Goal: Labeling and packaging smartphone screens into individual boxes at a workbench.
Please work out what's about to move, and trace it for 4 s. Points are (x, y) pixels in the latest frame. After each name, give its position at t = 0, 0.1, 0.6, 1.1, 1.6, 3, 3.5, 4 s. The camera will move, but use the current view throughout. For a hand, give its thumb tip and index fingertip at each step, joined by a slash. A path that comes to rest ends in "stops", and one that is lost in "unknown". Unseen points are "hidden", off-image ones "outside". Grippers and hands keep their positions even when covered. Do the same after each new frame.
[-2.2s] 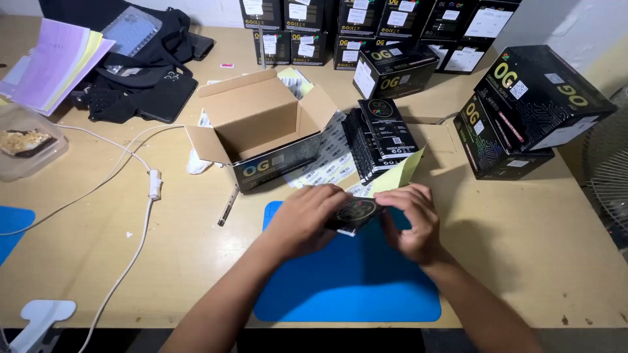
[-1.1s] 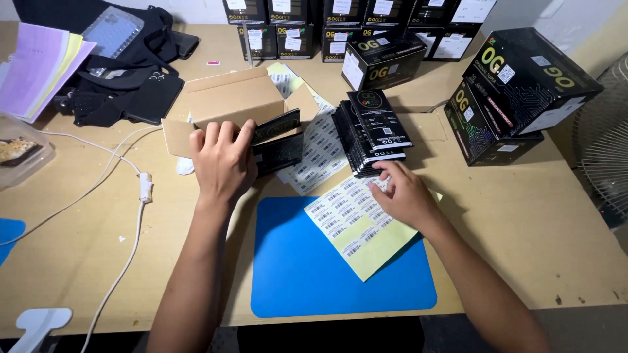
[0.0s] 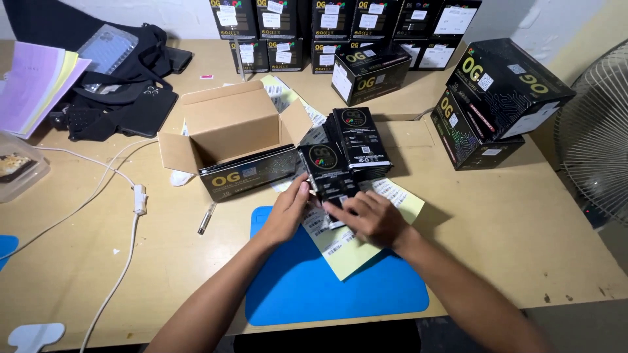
black OG screen packet: (331, 181) (329, 188) (346, 244) (347, 251) stops
black OG bubble sleeve: (360, 137) (360, 137) (360, 137) (352, 162) (317, 200) (302, 213) (297, 208) (297, 208)
smartphone screen with orange flex cable: hidden hidden hidden hidden hidden (394, 174) (350, 173) (354, 161)
left hand: (306, 183)/(317, 173) (311, 188)/(315, 176) (337, 231)/(343, 220) (308, 186)/(316, 177) (293, 199)/(307, 164) (331, 240)/(321, 192) (324, 203)/(329, 194) (345, 223)/(352, 214)
right hand: (345, 208)/(325, 208) (336, 220)/(322, 218) (369, 182)/(371, 160) (370, 191)/(350, 181) (367, 208)/(363, 175) (445, 146)/(435, 151) (355, 208)/(349, 192) (360, 203)/(353, 197)

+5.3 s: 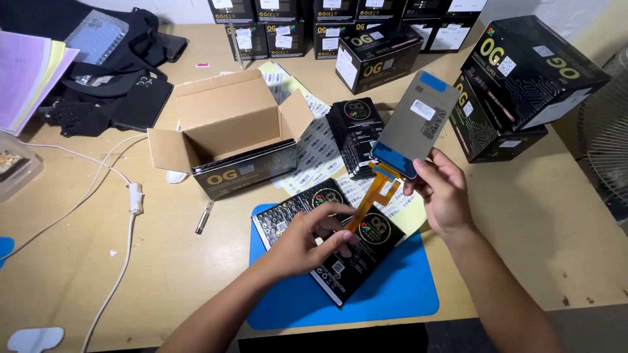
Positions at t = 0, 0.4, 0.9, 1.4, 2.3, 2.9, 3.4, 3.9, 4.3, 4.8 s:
smartphone screen with orange flex cable: (415, 126) (383, 141) (382, 139) (361, 154) (328, 217) (357, 169) (362, 154) (349, 161) (333, 199) (321, 170)
left hand: (352, 235)/(358, 212) (356, 278)/(360, 265) (353, 271)/(360, 253) (342, 228)/(356, 220) (346, 248)/(336, 230) (321, 217)/(308, 174) (356, 238)/(360, 227) (345, 232)/(352, 208) (316, 213)/(324, 212) (276, 170)/(278, 171)
right hand: (419, 163)/(413, 154) (392, 174)/(383, 157) (390, 174)/(381, 156) (369, 195)/(359, 182) (360, 218)/(338, 238) (367, 207)/(362, 209) (372, 195)/(362, 193) (368, 201)/(357, 193) (359, 216)/(344, 202) (373, 186)/(373, 185)

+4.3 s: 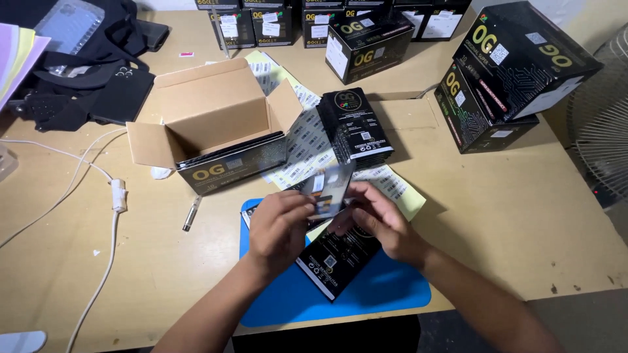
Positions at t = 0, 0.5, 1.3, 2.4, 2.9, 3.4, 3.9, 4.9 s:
smartphone screen with orange flex cable: (327, 192) (314, 162) (328, 152) (320, 144) (319, 143) (345, 208) (348, 197) (331, 173)
left hand: (309, 207)/(318, 206) (267, 163)/(269, 164) (298, 198)/(297, 170) (294, 200)/(286, 169) (292, 196)/(284, 162) (315, 203)/(335, 188) (310, 180)/(333, 188) (305, 185)/(315, 167)
right hand: (354, 209)/(338, 194) (367, 177)/(367, 176) (377, 251)/(381, 254) (382, 211)/(382, 209) (378, 207)/(380, 205) (408, 161)/(405, 163) (417, 163)/(415, 165) (329, 227)/(315, 201)

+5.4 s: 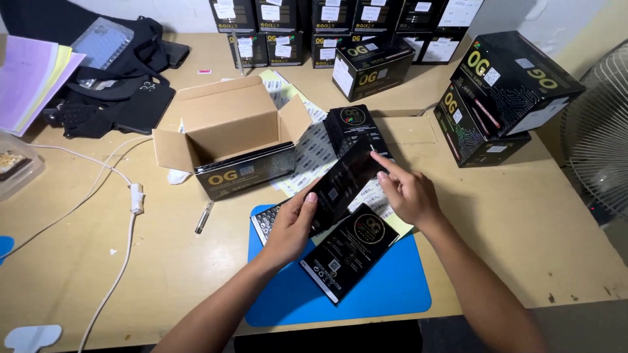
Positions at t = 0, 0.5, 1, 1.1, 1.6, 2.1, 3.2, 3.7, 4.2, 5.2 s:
smartphone screen with orange flex cable: (341, 186) (358, 198) (350, 194) (341, 182) (334, 179) stops
left hand: (313, 197)/(322, 177) (311, 191)/(338, 212) (332, 209)/(346, 207) (325, 201)/(337, 194) (324, 198)/(334, 192) (321, 198)/(330, 190) (320, 198)/(327, 185) stops
right hand: (384, 177)/(372, 158) (389, 185)/(392, 182) (401, 165)/(385, 190) (377, 184)/(381, 193) (393, 199)/(389, 195) (392, 200)/(387, 196) (392, 202)/(392, 199) (391, 200)/(389, 200) (392, 200)/(385, 203) (387, 209)/(387, 196)

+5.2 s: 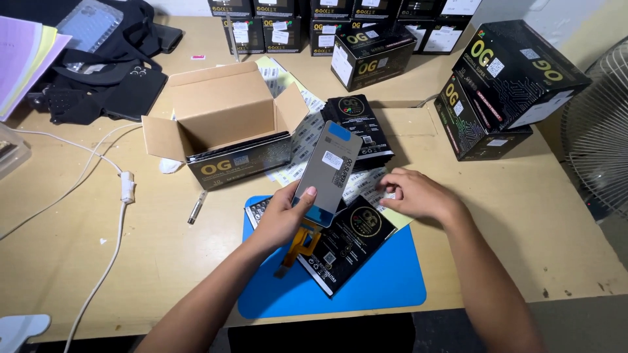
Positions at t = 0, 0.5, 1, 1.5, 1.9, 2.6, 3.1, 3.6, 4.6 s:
right hand: (385, 202)/(384, 190) (383, 205)/(383, 195) (385, 194)/(382, 193) (379, 195)/(384, 195) (380, 197)/(381, 193) (381, 199)/(383, 197) (383, 198)/(380, 194) (396, 197)/(384, 186) (379, 198)/(378, 187)

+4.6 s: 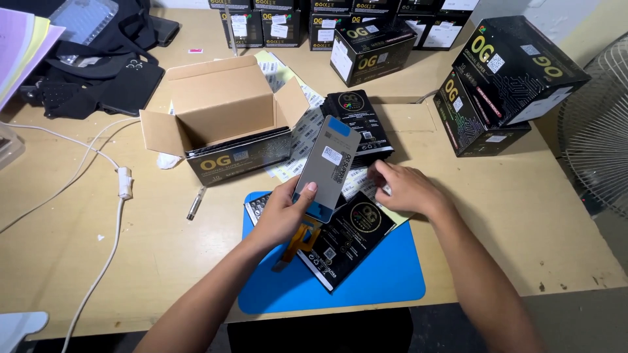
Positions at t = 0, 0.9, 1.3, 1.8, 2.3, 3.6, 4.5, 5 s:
smartphone screen with orange flex cable: (327, 169) (329, 169) (329, 170) (331, 172) (344, 178) (353, 177) (362, 181) (363, 180)
left hand: (316, 187)/(320, 175) (318, 189)/(320, 174) (320, 189)/(319, 175) (319, 189)/(321, 175) (328, 198)/(332, 187) (341, 212)/(341, 214) (343, 214)/(347, 212) (346, 211)/(344, 212)
right hand: (379, 193)/(378, 183) (387, 189)/(380, 182) (385, 189)/(381, 184) (389, 176)/(391, 176) (366, 173)/(368, 174) (362, 179)/(380, 156) (362, 182)/(362, 177) (370, 190)/(369, 183)

